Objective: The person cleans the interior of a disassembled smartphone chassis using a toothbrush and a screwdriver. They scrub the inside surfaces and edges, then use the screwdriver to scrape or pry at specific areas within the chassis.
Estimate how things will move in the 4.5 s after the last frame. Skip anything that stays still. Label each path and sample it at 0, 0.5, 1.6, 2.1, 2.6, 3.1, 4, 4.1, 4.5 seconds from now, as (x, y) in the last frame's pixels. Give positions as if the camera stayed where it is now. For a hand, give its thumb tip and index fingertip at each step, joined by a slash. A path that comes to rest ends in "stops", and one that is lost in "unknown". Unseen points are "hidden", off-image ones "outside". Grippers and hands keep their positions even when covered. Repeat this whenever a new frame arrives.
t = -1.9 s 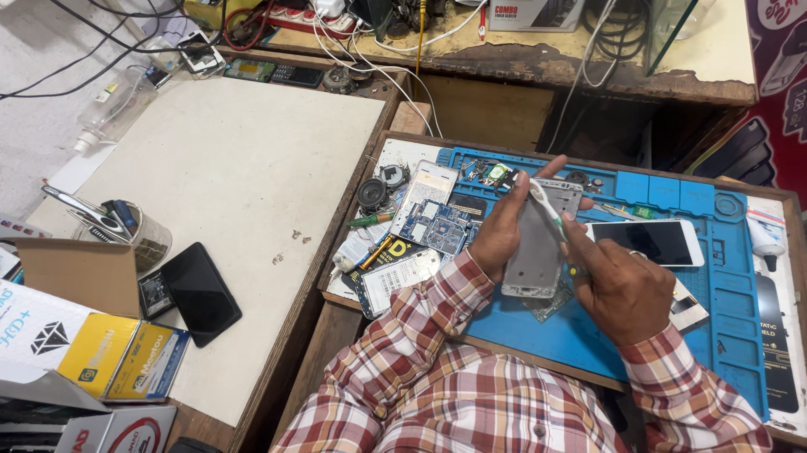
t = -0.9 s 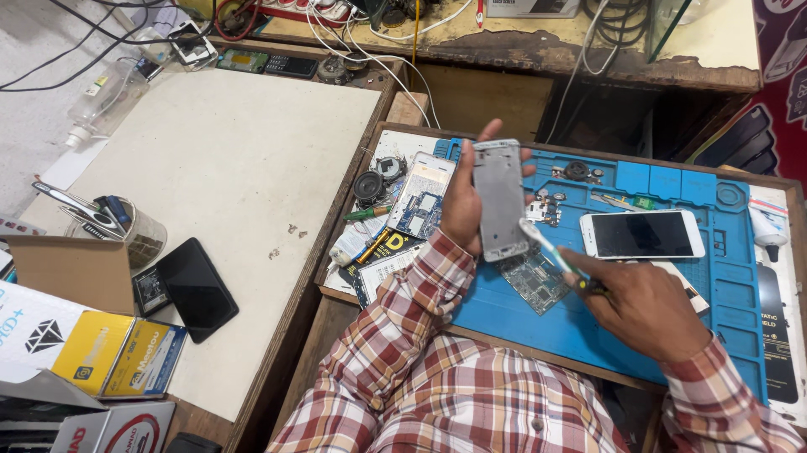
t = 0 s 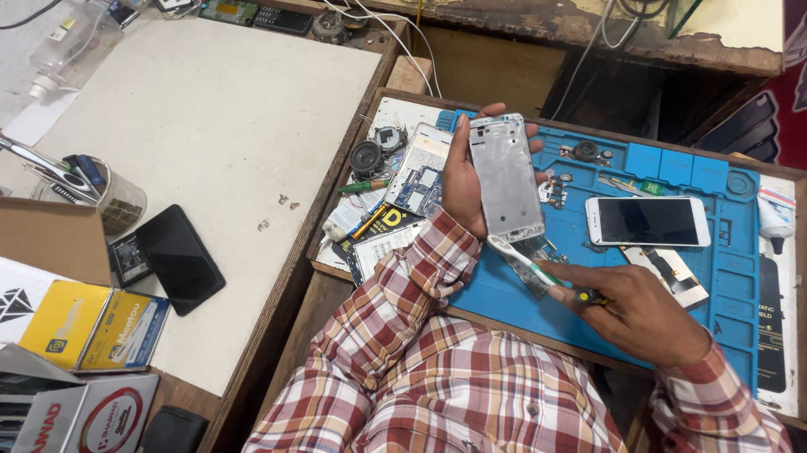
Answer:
gray smartphone chassis: (506, 177) (499, 176) (501, 185) (545, 219) (542, 212) (545, 210) (481, 159) (478, 158) (469, 159)
white and green toothbrush: (540, 272) (524, 264) (520, 238) (553, 200) (578, 186) (588, 185) (550, 245) (544, 248) (533, 262)
yellow and black screwdriver: (581, 296) (561, 287) (552, 273) (568, 249) (587, 233) (596, 229) (571, 277) (567, 281) (567, 290)
left hand: (458, 121)/(504, 107) (452, 121)/(495, 105) (430, 151)/(489, 123) (519, 187)/(574, 142) (510, 149)/(568, 128) (530, 143)/(567, 122) (416, 114)/(455, 84) (411, 115)/(450, 87) (395, 117)/(447, 91)
right hand: (553, 295)/(537, 260) (536, 288)/(521, 253) (531, 264)/(524, 229) (553, 229)/(555, 187) (577, 215)/(582, 174) (589, 215)/(594, 176) (562, 273)/(554, 237) (552, 275)/(547, 241) (542, 287)/(534, 249)

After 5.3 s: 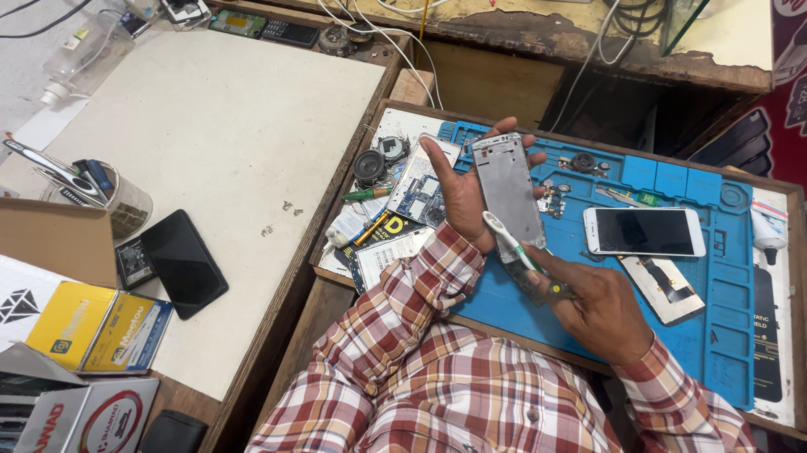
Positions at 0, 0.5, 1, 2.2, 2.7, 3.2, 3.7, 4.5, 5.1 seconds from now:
gray smartphone chassis: (508, 195) (539, 225) (537, 234) (517, 202) (528, 210) (543, 247) (544, 247) (539, 228) (538, 217)
white and green toothbrush: (525, 258) (550, 222) (567, 212) (596, 290) stops
yellow and black screwdriver: (554, 287) (561, 265) (573, 254) (640, 269) (636, 253) (601, 265) (602, 264) (617, 247) (624, 251)
left hand: (417, 149)/(510, 120) (471, 153)/(578, 150) (512, 148)/(589, 167) (487, 132)/(539, 123) (509, 136)/(565, 135) (556, 167)/(609, 196) (562, 166)/(613, 199) (535, 148)/(594, 161) (526, 143)/(579, 143)
right hand: (533, 281)/(525, 248) (554, 250)/(552, 208) (572, 240)/(569, 199) (603, 253)/(577, 249) (644, 242)/(614, 239) (579, 264)/(590, 245) (582, 260)/(592, 237) (600, 245)/(606, 226) (606, 246)/(613, 229)

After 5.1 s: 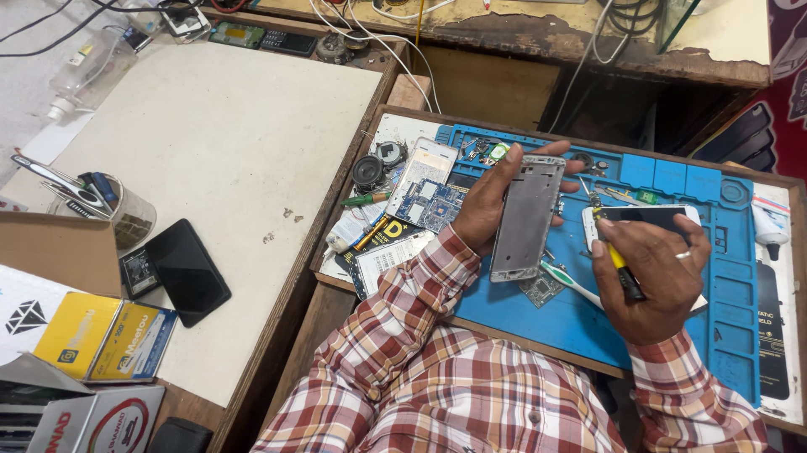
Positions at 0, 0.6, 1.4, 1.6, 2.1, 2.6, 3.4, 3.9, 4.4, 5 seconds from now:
gray smartphone chassis: (527, 219) (530, 224) (508, 197) (514, 205) (533, 227) (543, 241) (540, 228) (539, 230) (535, 218) (514, 195)
yellow and black screwdriver: (613, 249) (603, 248) (558, 286) (554, 286) (574, 268) (612, 254) (624, 248) (618, 250) (613, 250) (570, 275)
left hand: (510, 147)/(565, 145) (524, 157)/(576, 153) (482, 144)/(530, 123) (485, 143)/(544, 131) (516, 158)/(576, 169) (548, 174)/(602, 193) (537, 164)/(590, 167) (540, 171)/(591, 171) (523, 158)/(574, 149) (484, 144)/(528, 122)
right hand: (596, 245)/(601, 228) (587, 245)/(589, 227) (542, 286)/(534, 279) (544, 290)/(530, 280) (565, 274)/(554, 255) (597, 258)/(597, 236) (609, 243)/(612, 224) (605, 246)/(610, 228) (599, 239)/(601, 229) (558, 273)/(555, 264)

